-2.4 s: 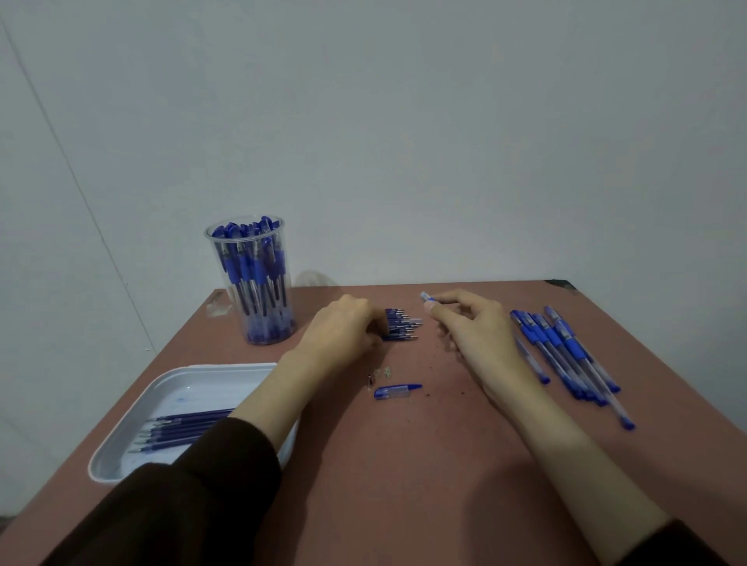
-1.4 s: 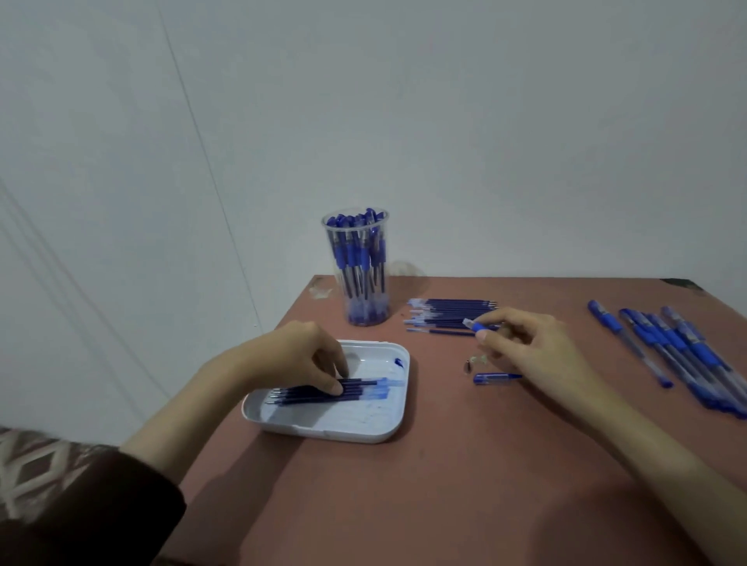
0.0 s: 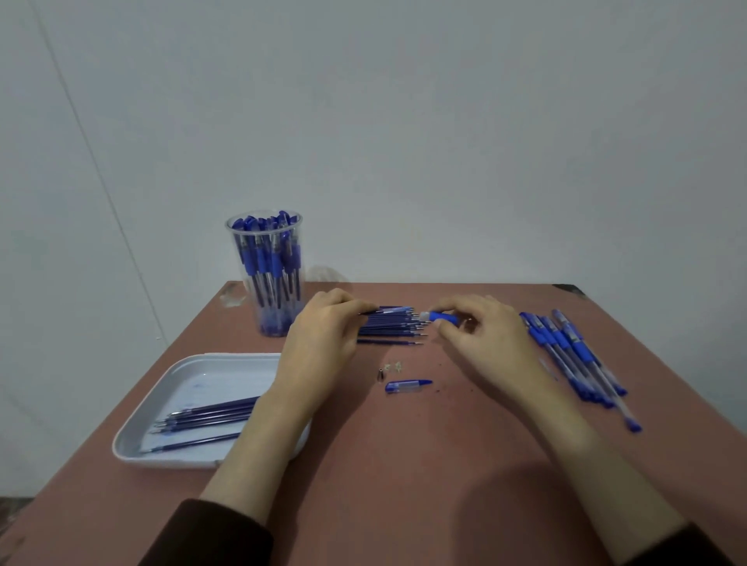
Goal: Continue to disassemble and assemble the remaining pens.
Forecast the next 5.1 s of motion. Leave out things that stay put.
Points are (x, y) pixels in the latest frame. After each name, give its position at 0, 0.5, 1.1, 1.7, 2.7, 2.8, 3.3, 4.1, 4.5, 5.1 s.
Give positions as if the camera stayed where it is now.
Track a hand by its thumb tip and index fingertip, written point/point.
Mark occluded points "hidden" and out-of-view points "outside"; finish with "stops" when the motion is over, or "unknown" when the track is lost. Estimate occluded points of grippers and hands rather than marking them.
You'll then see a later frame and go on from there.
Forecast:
blue-grip pen barrel: (465, 322) (457, 319) (456, 322) (447, 333) (436, 339) (433, 341) (429, 337) (421, 345) (419, 352) (420, 351)
blue ink refill: (371, 312) (371, 316) (373, 320) (397, 256) (428, 326) (426, 333) (423, 333) (419, 342) (417, 349) (418, 348)
small metal pen tip cone: (381, 376) (381, 376) (381, 376) (381, 376) (385, 313) (379, 307) (385, 312) (387, 294) stops
left hand: (358, 316)/(374, 304) (368, 318)/(382, 305) (367, 321)/(381, 309) (355, 290)/(352, 253) (386, 318)/(391, 305) (379, 311)/(382, 293) (387, 313)/(385, 291) (360, 269)/(408, 290) (388, 291)/(414, 290) (385, 299)/(399, 300)
right hand: (439, 318)/(426, 312) (428, 316)/(418, 309) (429, 318)/(418, 310) (424, 301)/(415, 294) (415, 308)/(404, 301) (408, 315)/(398, 310) (401, 325)/(394, 320) (401, 311)/(390, 321) (394, 311)/(380, 326) (395, 315)/(383, 324)

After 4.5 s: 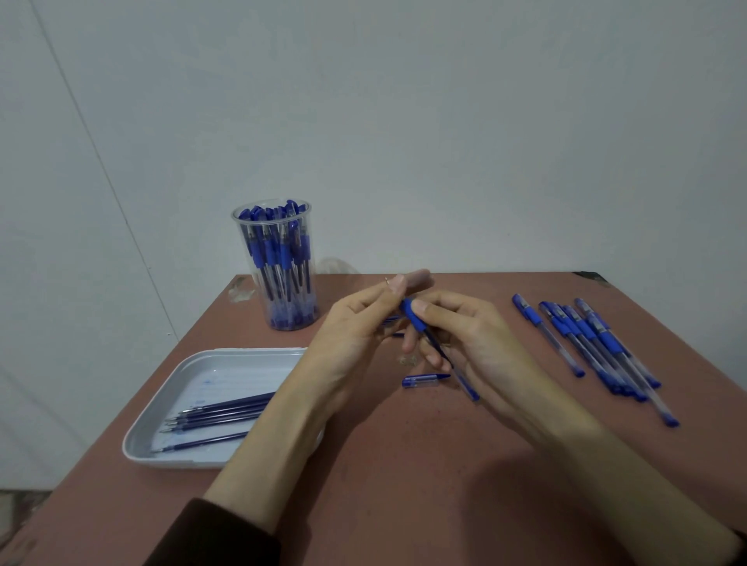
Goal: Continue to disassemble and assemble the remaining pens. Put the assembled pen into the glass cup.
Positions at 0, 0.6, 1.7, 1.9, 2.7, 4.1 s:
blue-grip pen barrel: (439, 344) (439, 344) (465, 313) (465, 319) (444, 333) (278, 247)
clear and blue pen cap: (424, 380) (424, 380) (385, 316) (391, 313) (392, 332) (269, 192)
blue ink refill: (437, 342) (437, 341) (465, 313) (465, 319) (444, 333) (278, 247)
small metal pen tip cone: (400, 291) (400, 286) (417, 302) (416, 313) hidden hidden
left hand: (405, 280)/(432, 279) (402, 289)/(416, 290) (393, 322)/(390, 308) (397, 325)/(395, 310) (408, 341)/(409, 321) (274, 201)/(271, 183)
right hand: (411, 302)/(396, 318) (412, 306)/(400, 315) (434, 310)/(427, 308) (434, 316)/(426, 315) (424, 332)/(419, 295) (386, 350)/(377, 334)

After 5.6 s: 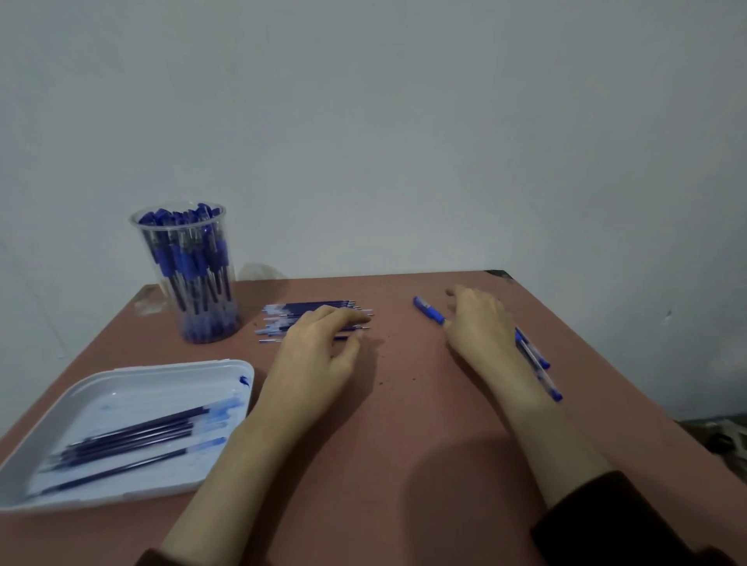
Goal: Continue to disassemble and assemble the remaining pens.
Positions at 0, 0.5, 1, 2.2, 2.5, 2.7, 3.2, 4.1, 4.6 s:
blue-grip pen barrel: (446, 323) (428, 326) (371, 323) (397, 331) (384, 330) (371, 339) (332, 345) (342, 328) (357, 336)
clear and blue pen cap: (420, 303) (409, 306) (332, 307) (369, 386) (374, 403) stops
small metal pen tip cone: hidden hidden hidden (373, 310) (357, 308) (356, 284) (329, 288) (329, 295) hidden
left hand: (357, 329)/(372, 315) (345, 322)/(358, 308) (331, 307)/(333, 293) (367, 372)/(367, 375) (369, 350)/(368, 363) (345, 305)/(363, 302) (331, 290)/(351, 292) (333, 303)/(325, 272) (309, 290)/(304, 300)
right hand: (459, 316)/(454, 299) (444, 322)/(438, 329) (359, 321)/(352, 312) (386, 322)/(381, 316) (364, 316)/(359, 312) (364, 297)/(352, 307) (342, 301)/(329, 321) (338, 305)/(331, 309) (338, 321)/(342, 323)

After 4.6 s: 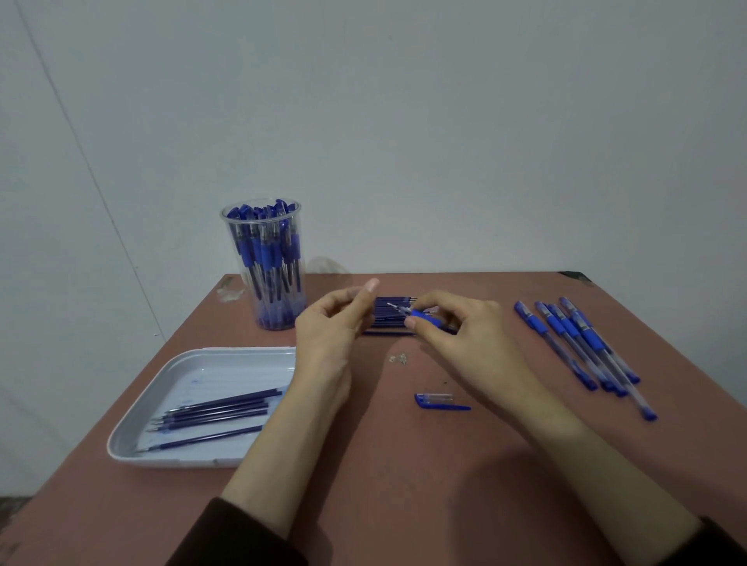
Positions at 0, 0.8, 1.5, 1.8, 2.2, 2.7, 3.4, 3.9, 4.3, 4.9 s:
blue-grip pen barrel: (449, 330) (469, 321) (446, 326) (443, 330) (458, 323) (471, 315) (436, 341) (433, 343) (433, 341) (467, 313)
blue ink refill: (438, 324) (460, 314) (397, 302) (387, 304) (347, 264) hidden hidden hidden hidden hidden
blue ink refill: hidden hidden hidden hidden hidden hidden hidden (229, 406) (241, 352) (357, 317)
left hand: (378, 284)/(373, 294) (421, 367)/(433, 347) (367, 275)/(373, 280) (393, 308)/(392, 291) (348, 254)/(340, 241) (384, 320)/(396, 311) (286, 370)/(292, 362) (246, 421)/(244, 402) (257, 366)/(251, 358) (381, 311)/(395, 298)
right hand: (406, 316)/(410, 318) (432, 298)/(435, 304) (408, 315)/(410, 317) (403, 320)/(405, 319) (419, 311)/(422, 314) (439, 295)/(443, 305) (398, 331)/(400, 340) (396, 336)/(398, 344) (399, 334)/(399, 341) (438, 310)/(426, 303)

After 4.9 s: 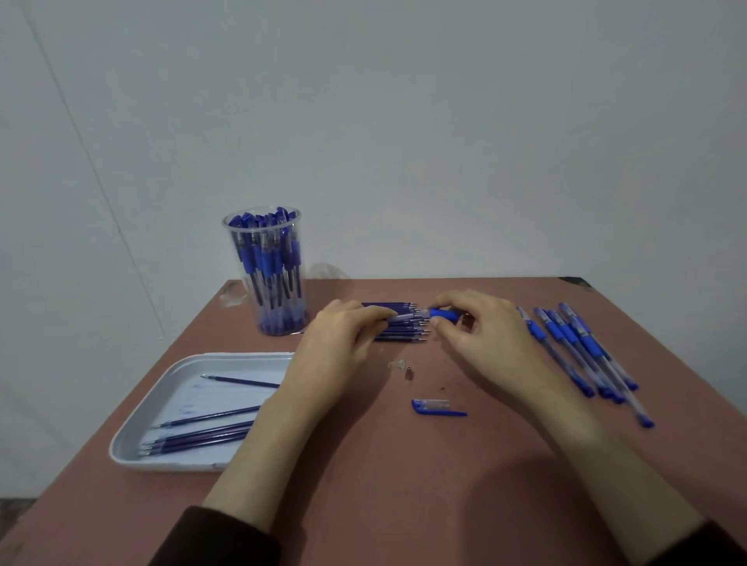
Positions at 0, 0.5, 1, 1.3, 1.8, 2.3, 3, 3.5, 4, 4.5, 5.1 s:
blue-grip pen barrel: (465, 320) (459, 327) (444, 322) (458, 326) (458, 328) (445, 332) (432, 348) (430, 341) (425, 358) (454, 322) (453, 317)
clear and blue pen cap: (437, 407) (437, 407) (437, 407) (437, 407) (437, 407) (437, 407) (437, 407) (437, 407) (437, 407) (437, 407) (368, 332)
blue ink refill: (356, 323) (354, 326) (372, 277) (429, 259) (451, 315) (435, 329) (428, 345) (427, 337) (422, 354) (453, 320) (453, 317)
small metal pen tip cone: (409, 373) (409, 373) (409, 373) (409, 373) (396, 342) (382, 307) (386, 299) (394, 285) (411, 276) (427, 268) (408, 307)
left hand: (380, 318)/(393, 304) (379, 321)/(394, 310) (381, 292)/(398, 275) (402, 337)/(412, 331) (406, 348)/(412, 341) (383, 311)/(383, 290) (397, 299)/(392, 274) (387, 294)/(396, 287) (395, 300)/(417, 303) (416, 322)/(407, 301) (381, 338)/(376, 325)
right hand: (436, 317)/(424, 309) (426, 326)/(414, 318) (417, 312)/(407, 305) (439, 292)/(427, 286) (433, 295)/(422, 287) (410, 322)/(405, 317) (402, 313)/(395, 325) (407, 304)/(391, 316) (402, 317)/(387, 335) (437, 285)/(420, 296) (423, 315)/(415, 311)

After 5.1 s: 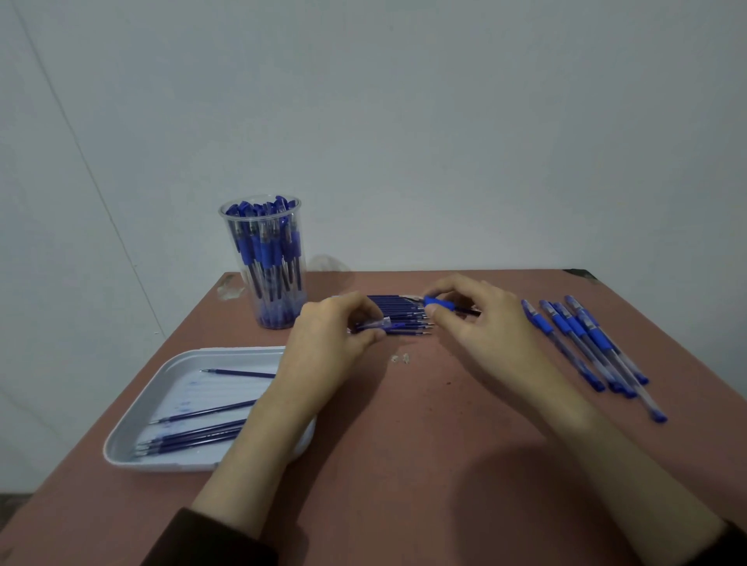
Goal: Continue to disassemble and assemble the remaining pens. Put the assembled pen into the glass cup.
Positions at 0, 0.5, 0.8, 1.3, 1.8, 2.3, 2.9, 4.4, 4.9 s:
blue-grip pen barrel: (460, 309) (451, 326) (450, 328) (432, 330) (320, 131) (280, 207) (283, 253) hidden hidden
blue-grip pen barrel: (563, 345) (563, 345) (563, 345) (563, 345) (563, 345) (563, 345) (563, 345) (459, 325) (475, 336)
clear and blue pen cap: (371, 324) (385, 331) (385, 331) (379, 325) (330, 61) (282, 165) (283, 206) hidden hidden
clear and blue pen cap: (528, 307) (528, 307) (528, 307) (528, 307) (528, 307) (528, 307) (528, 307) (399, 314) (403, 327)
blue ink refill: (460, 309) (448, 326) (447, 328) (432, 330) (325, 138) (284, 211) hidden hidden hidden
small metal pen tip cone: (413, 299) (396, 329) hidden hidden hidden hidden hidden hidden hidden
left hand: (384, 331)/(379, 317) (398, 336)/(397, 321) (402, 337)/(399, 320) (393, 329)/(394, 313) (284, 230)/(210, 164) (287, 243)/(220, 169) (284, 239)/(215, 177) (397, 304)/(407, 294) (399, 321)/(399, 308)
right hand: (428, 307)/(420, 302) (414, 330)/(402, 324) (420, 328)/(400, 322) (406, 328)/(389, 320) (326, 120)/(329, 95) (283, 188)/(264, 149) (285, 189)/(269, 181) (404, 312)/(392, 308) (405, 335)/(405, 321)

